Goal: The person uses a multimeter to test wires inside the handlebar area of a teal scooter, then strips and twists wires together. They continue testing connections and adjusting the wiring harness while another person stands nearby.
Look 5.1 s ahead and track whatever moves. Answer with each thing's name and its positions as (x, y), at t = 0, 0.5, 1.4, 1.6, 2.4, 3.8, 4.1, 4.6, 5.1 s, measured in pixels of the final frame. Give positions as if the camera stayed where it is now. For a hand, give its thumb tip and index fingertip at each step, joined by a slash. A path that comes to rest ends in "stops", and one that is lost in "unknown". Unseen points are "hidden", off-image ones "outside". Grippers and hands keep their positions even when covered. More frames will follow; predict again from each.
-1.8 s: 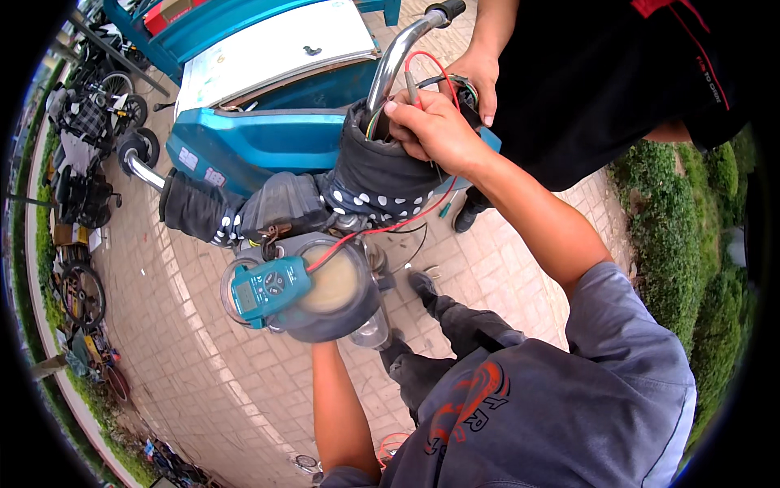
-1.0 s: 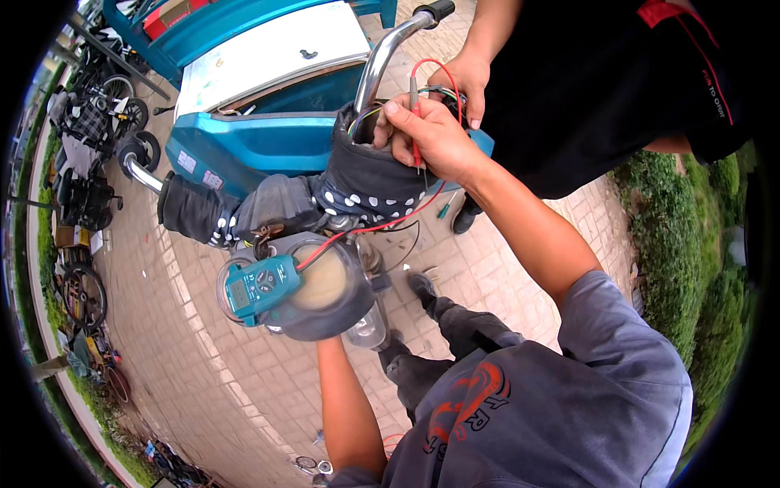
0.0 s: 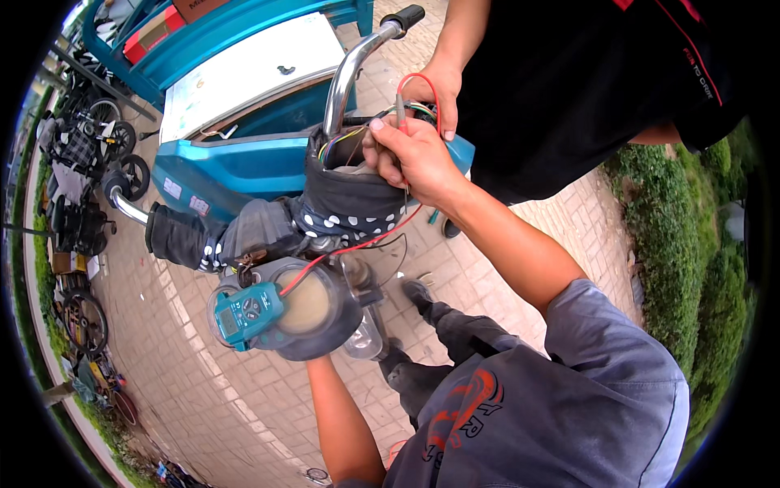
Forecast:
red multimeter test probe: (403, 137) (413, 139) (387, 144) (389, 142) (392, 138) (405, 123) (416, 122) (409, 122) (407, 128)
bundle of thin colored wires: (346, 135) (355, 132) (351, 135) (352, 134) (353, 128) (363, 118) (378, 115) (366, 117) (360, 115)
right hand: (378, 119)/(373, 143) (386, 129)/(370, 146) (355, 143)/(355, 152) (358, 140)/(355, 146) (362, 134)/(361, 141) (378, 110)/(381, 123) (385, 110)/(384, 120) (381, 110)/(379, 118) (380, 124)/(365, 120)

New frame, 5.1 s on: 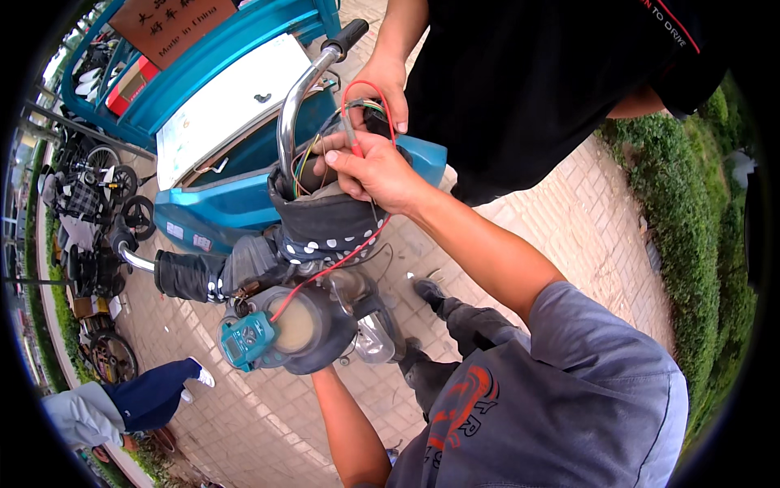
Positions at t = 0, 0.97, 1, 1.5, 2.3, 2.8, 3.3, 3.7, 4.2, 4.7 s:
red multimeter test probe: (357, 151) (318, 151) (319, 150) (333, 153) (336, 152) (334, 147) (334, 147) (337, 146) (329, 142) (341, 177)
bundle of thin colored wires: (310, 150) (283, 170) (284, 167) (296, 164) (297, 163) (298, 166) (302, 168) (303, 168) (292, 167) (286, 178)
right hand: (329, 155)/(317, 152) (293, 158)/(278, 157) (294, 158)/(279, 157) (301, 149)/(296, 164) (303, 144)/(301, 159) (300, 141)/(304, 160) (303, 138)/(316, 156) (306, 137)/(326, 153) (298, 129)/(307, 152) (309, 184)/(318, 196)

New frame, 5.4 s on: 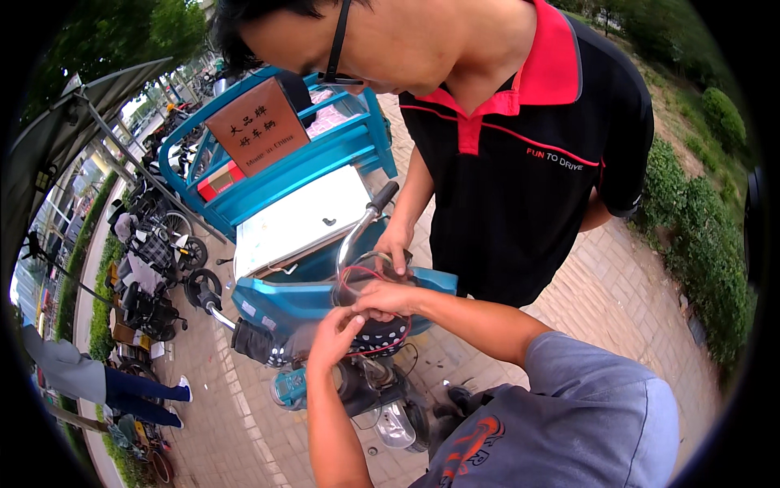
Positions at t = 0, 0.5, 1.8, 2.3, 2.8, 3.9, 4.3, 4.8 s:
red multimeter test probe: (366, 299) (375, 320) hidden hidden (430, 382) hidden hidden hidden
yellow and gray handled pliers: hidden hidden (463, 382) (461, 389) (483, 405) (389, 308) stops
left hand: (361, 318)/(358, 315) (371, 308)/(351, 322) (483, 457)/(479, 452) (484, 465)/(480, 462) (487, 455)/(482, 456) (360, 306)/(364, 305) (359, 308)/(361, 306) (377, 309)/(358, 319)
right hand: (354, 310)/(365, 317) (357, 299)/(361, 310) (472, 386)/(467, 385) (467, 392)/(465, 383) (480, 405)/(489, 408) (408, 326)/(401, 308) (402, 330)/(399, 314) (404, 332)/(401, 316)

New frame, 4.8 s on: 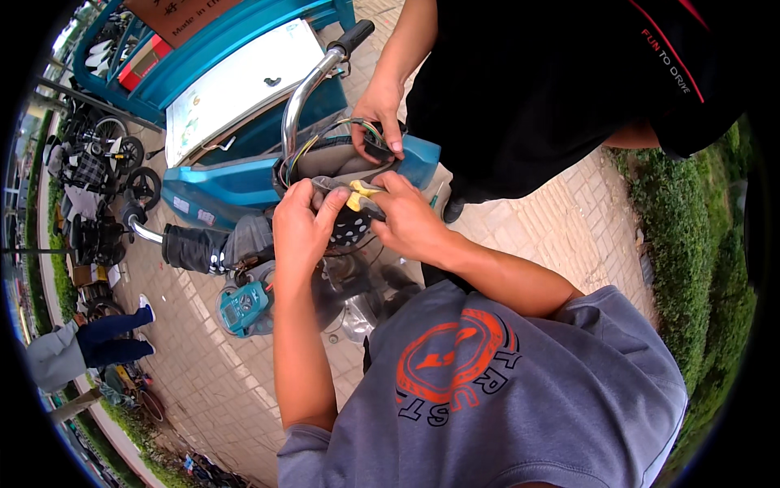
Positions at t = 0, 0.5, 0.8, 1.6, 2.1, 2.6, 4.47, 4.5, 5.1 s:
yellow and gray handled pliers: (356, 195) (379, 184) (371, 192) (392, 158) (378, 150) (380, 152) (363, 133) (375, 130) (404, 206)
bundle of thin colored wires: (300, 156) (295, 161) (305, 149) (337, 141) (327, 149) (329, 148) (329, 143) (332, 142) (301, 137)
left hand: (342, 191)/(315, 207) (336, 194)/(303, 217) (304, 171)/(291, 163) (330, 154)/(328, 149) (336, 158)/(336, 151) (359, 158)/(351, 159) (332, 146)/(319, 164) (331, 150)/(320, 164) (264, 162)/(265, 153)
right hand: (378, 221)/(372, 199) (387, 216)/(379, 208) (382, 227)/(376, 226) (421, 181)/(419, 162) (410, 171)/(408, 157) (408, 179)/(401, 158) (384, 173)/(379, 147) (387, 171)/(380, 148) (421, 231)/(411, 211)

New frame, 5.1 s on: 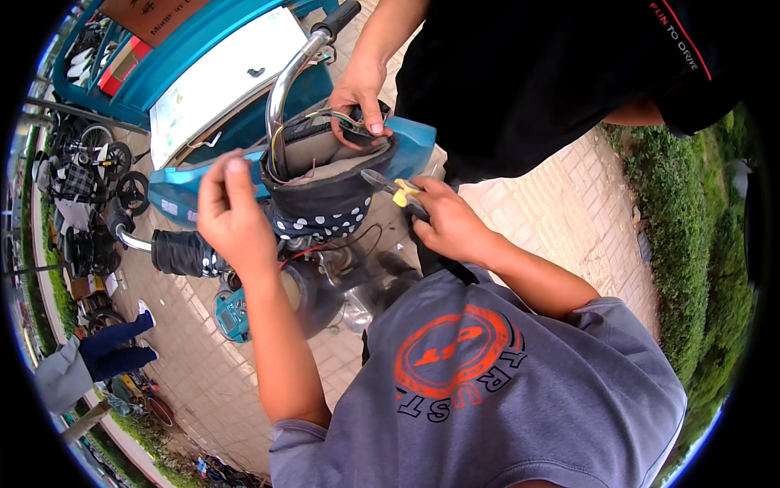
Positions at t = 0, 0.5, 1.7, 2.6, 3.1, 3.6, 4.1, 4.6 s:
yellow and gray handled pliers: (401, 193) (362, 165) (458, 207) hidden hidden hidden hidden hidden
bundle of thin colored wires: (286, 127) (282, 140) (274, 143) (274, 154) (280, 159) (279, 157) stops
left hand: (247, 158)/(248, 148) (315, 169)/(312, 163) (311, 175)/(311, 176) (286, 171)/(285, 167) (292, 170)/(286, 166) (272, 173)/(270, 164) (286, 170)/(255, 146) (289, 177)/(272, 162)
right hand: (420, 219)/(409, 198) (391, 191)/(385, 173) (470, 230)/(468, 217) (296, 148)/(291, 139) (305, 164)/(295, 159) (303, 156)/(296, 149) (303, 159)/(294, 152) (300, 148)/(296, 141)

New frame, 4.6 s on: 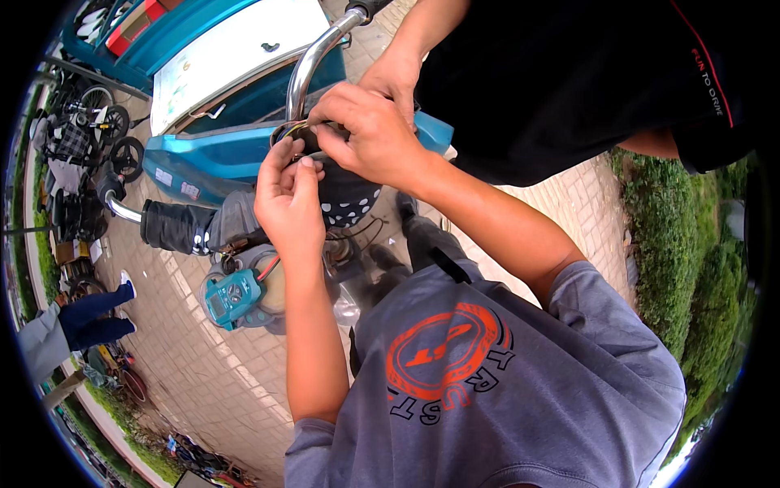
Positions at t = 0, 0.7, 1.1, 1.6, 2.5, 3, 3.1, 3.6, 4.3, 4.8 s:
left hand: (304, 157)/(287, 138) (307, 141)/(304, 132) (302, 141)/(305, 141) (310, 150)/(307, 155) (294, 138)/(297, 145) (288, 140)/(292, 145) (289, 139)/(292, 146) (291, 145)/(290, 154) (295, 150)/(296, 153) (292, 147)/(294, 148)
right hand: (322, 128)/(319, 119) (322, 137)/(318, 130) (323, 142)/(314, 134) (325, 150)/(307, 140) (322, 150)/(308, 147) (312, 147)/(302, 150) (311, 146)/(304, 154) (308, 151)/(299, 151) (311, 148)/(305, 154) (313, 145)/(303, 152)

